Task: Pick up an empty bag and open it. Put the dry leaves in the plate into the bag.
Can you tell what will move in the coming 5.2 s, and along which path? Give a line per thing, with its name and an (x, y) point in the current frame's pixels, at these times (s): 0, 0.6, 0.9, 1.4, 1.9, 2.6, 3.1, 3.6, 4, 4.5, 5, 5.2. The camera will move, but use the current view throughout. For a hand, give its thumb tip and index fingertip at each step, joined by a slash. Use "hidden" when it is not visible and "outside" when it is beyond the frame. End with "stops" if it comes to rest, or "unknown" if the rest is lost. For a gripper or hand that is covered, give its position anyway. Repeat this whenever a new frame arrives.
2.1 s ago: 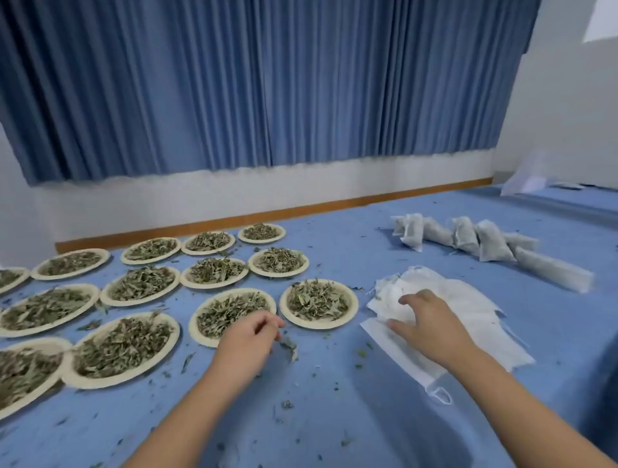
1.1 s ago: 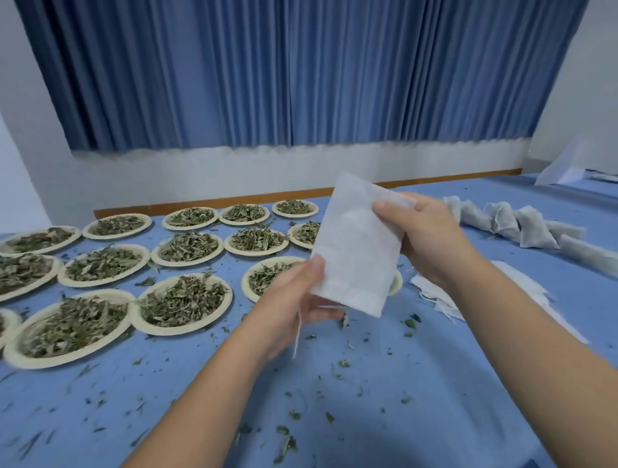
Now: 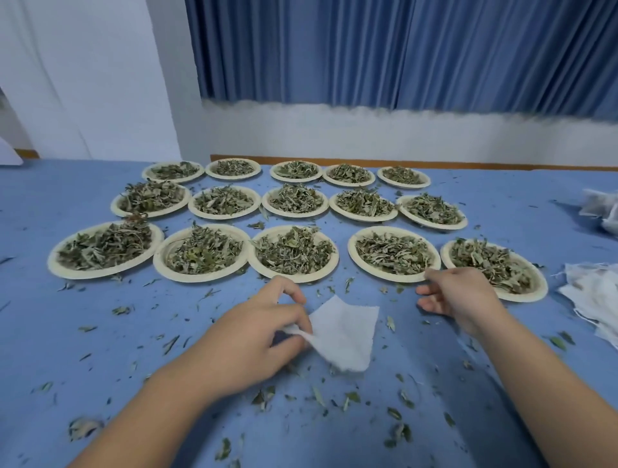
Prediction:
white drawstring bag: (340, 333) (316, 268) (361, 213) (404, 228) (389, 256) (407, 267) (402, 266) (408, 270) (402, 266) (400, 269) stops
paper plate of dry leaves: (394, 254) (411, 262) (416, 338) (417, 355) stops
left hand: (308, 340)/(310, 343) (290, 279)/(300, 276) (312, 206)/(321, 216) (382, 228)/(377, 236) (384, 271)/(373, 274) (394, 265)/(390, 270) (384, 258)/(388, 254) (387, 253)/(397, 259) (383, 256)/(387, 257) (380, 256)/(385, 259) (375, 260)/(381, 263) (374, 260)/(381, 262)
right hand: (424, 273)/(426, 280) (452, 283)/(452, 281) (466, 333)/(460, 335) (461, 293)/(460, 299) (400, 265)/(403, 259) (415, 271)/(411, 256) (407, 281)/(402, 263) (418, 275)/(428, 277) (404, 343)/(383, 296) (400, 341)/(388, 310) (405, 326)/(397, 311) (412, 320)/(411, 314)

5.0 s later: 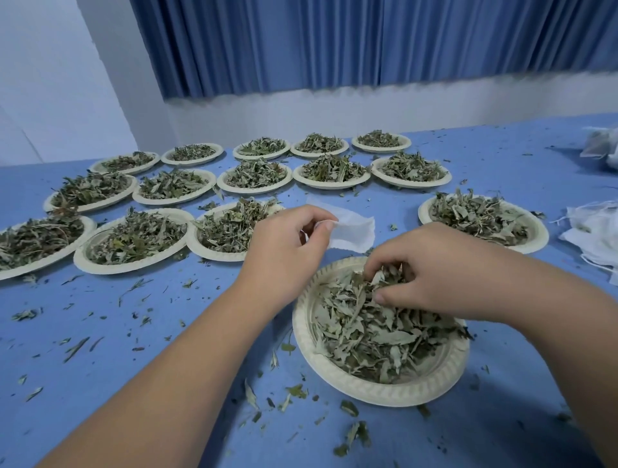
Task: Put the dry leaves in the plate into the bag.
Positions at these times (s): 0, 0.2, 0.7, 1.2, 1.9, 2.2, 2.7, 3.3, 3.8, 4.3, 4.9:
white drawstring bag: (349, 230) (349, 228) (348, 228) (350, 236) (354, 247) (355, 252) (362, 250) (374, 221) (377, 248) (376, 235) (363, 233)
handful of dry leaves: (390, 278) (392, 271) (386, 235) (370, 244) (368, 240) (367, 236) (375, 233) (377, 217) (373, 224) (370, 231) (363, 233)
left hand: (325, 219)/(334, 223) (324, 219)/(334, 222) (332, 222)/(340, 224) (347, 222)/(362, 223) (350, 218)/(369, 220) (347, 219)/(364, 218) (356, 213)/(374, 216) (351, 205)/(368, 205) (364, 213)/(381, 216) (358, 211)/(370, 203) (335, 207)/(350, 208)
right hand: (364, 294)/(356, 278) (370, 285)/(368, 278) (387, 236)/(384, 228) (363, 250)/(359, 239) (361, 243)/(346, 232) (350, 238)/(342, 235) (365, 243)/(358, 234) (367, 225)/(374, 208) (368, 219)/(381, 223) (375, 226)/(382, 225) (416, 301)/(396, 258)

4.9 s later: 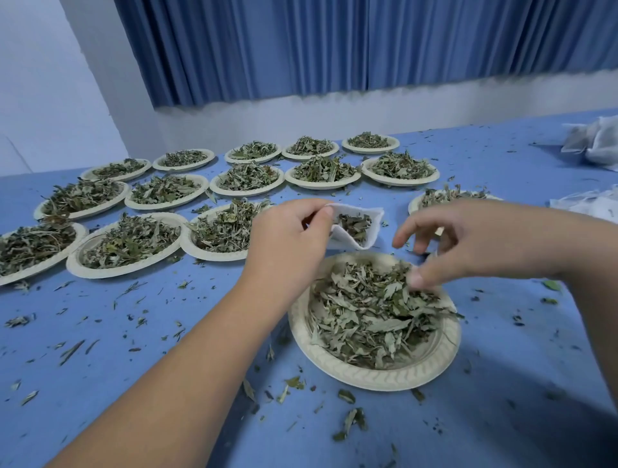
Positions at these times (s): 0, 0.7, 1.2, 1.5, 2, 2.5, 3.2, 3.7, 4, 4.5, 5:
white drawstring bag: (354, 227) (344, 215) (347, 228) (347, 231) (353, 235) (356, 233) (362, 219) (361, 222) (353, 215) (362, 230) (350, 222)
handful of dry leaves: (354, 227) (339, 214) (341, 225) (341, 228) (346, 231) hidden hidden hidden hidden hidden hidden
handful of dry leaves: hidden (403, 294) (398, 294) (402, 286) (393, 253) (380, 233) (381, 225) (383, 225) (390, 224) (383, 223) (377, 234)
left hand: (326, 203)/(341, 203) (314, 194)/(322, 185) (318, 204)/(325, 200) (318, 206)/(325, 204) (326, 210)/(333, 207) (344, 211)/(353, 206) (352, 208)/(363, 204) (355, 211)/(375, 215) (366, 212)/(380, 207) (361, 211)/(374, 214) (355, 214)/(368, 211)
right hand: (406, 287)/(387, 249) (387, 321)/(360, 284) (386, 316)/(364, 287) (388, 313)/(371, 285) (396, 278)/(368, 244) (379, 244)/(359, 224) (372, 228)/(373, 217) (365, 222)/(352, 207) (369, 223)/(378, 218) (362, 221)/(376, 209) (361, 228)/(364, 217)

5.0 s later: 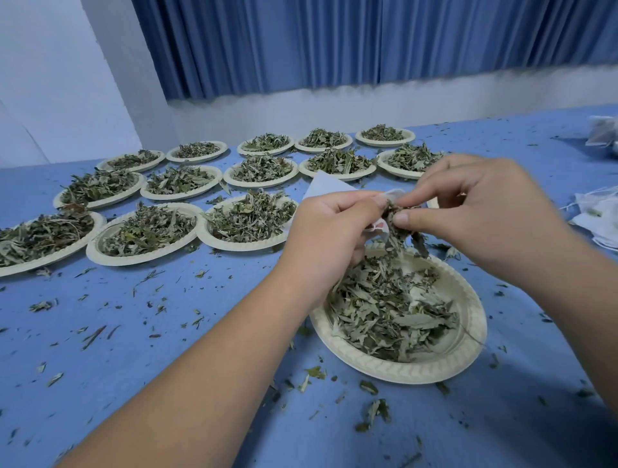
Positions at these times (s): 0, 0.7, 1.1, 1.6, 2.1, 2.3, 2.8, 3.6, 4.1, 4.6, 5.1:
white drawstring bag: (372, 212) (380, 213) (374, 216) (373, 211) (373, 218) (375, 215) (371, 209) (369, 202) (368, 212) (378, 212) (386, 211)
handful of dry leaves: (402, 224) (402, 228) (395, 213) (385, 207) (387, 210) (389, 211) (381, 222) (376, 197) (375, 201) hidden hidden
left hand: (378, 204)/(391, 201) (373, 202)/(390, 202) (360, 189)/(375, 189) (360, 186)/(373, 183) (367, 195)/(379, 191) (368, 190)/(384, 187) (356, 191)/(377, 187) (348, 180)/(360, 177) (347, 184)/(363, 179) (366, 191)/(395, 189) (365, 186)/(395, 188)
right hand: (385, 217)/(389, 207) (376, 220)/(385, 217) (395, 182)/(396, 182) (387, 206)/(402, 188) (382, 204)/(384, 198) (380, 200)/(396, 174) (355, 208)/(366, 204) (365, 223)/(371, 178) (379, 201)/(383, 198) (364, 220)/(363, 207) (380, 212)/(380, 209)

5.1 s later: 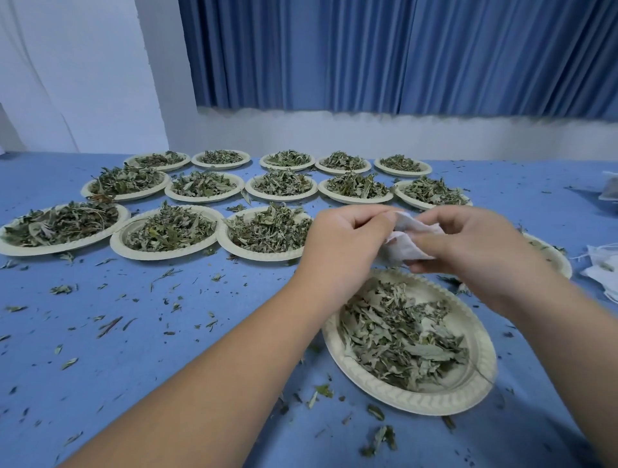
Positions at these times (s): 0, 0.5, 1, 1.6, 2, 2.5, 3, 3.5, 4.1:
white drawstring bag: (408, 240) (416, 243) (372, 227) (372, 229) (379, 225) (386, 234) (393, 250) (405, 254) (410, 252)
handful of dry leaves: hidden hidden hidden (383, 337) (385, 331) (437, 258) (434, 242) (434, 244) (445, 239)
left hand: (391, 215)/(421, 220) (404, 218)/(431, 219) (351, 194)/(370, 198) (347, 202)/(364, 201) (355, 204)/(372, 203) (363, 210)/(379, 211) (380, 220)/(392, 224) (398, 233)/(408, 235) (392, 233)/(407, 234)
right hand: (401, 241)/(402, 238) (401, 235)/(420, 240) (404, 274)/(412, 264) (358, 362)/(338, 324) (360, 344)/(348, 330) (428, 279)/(409, 256) (410, 252)/(420, 257) (414, 250)/(426, 256) (423, 251)/(431, 255)

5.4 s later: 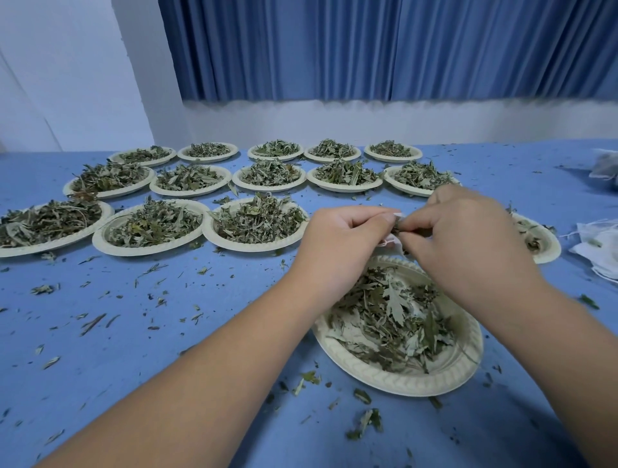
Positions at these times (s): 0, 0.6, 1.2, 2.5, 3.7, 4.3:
white drawstring bag: (390, 239) (390, 231) (389, 226) (365, 216) (372, 217) (378, 221)
handful of dry leaves: (406, 230) (404, 229) (393, 221) hidden hidden hidden
handful of dry leaves: hidden hidden hidden hidden (411, 288) (403, 312)
left hand: (387, 217)/(400, 215) (372, 209)/(386, 209) (368, 202)/(382, 200) (344, 184)/(366, 181) (349, 190)/(368, 185) (355, 194)/(370, 189)
right hand: (398, 228)/(391, 235) (403, 200)/(397, 197) (395, 226)/(402, 195) (419, 366)/(360, 265) (399, 298)/(394, 291) (377, 332)/(350, 305)

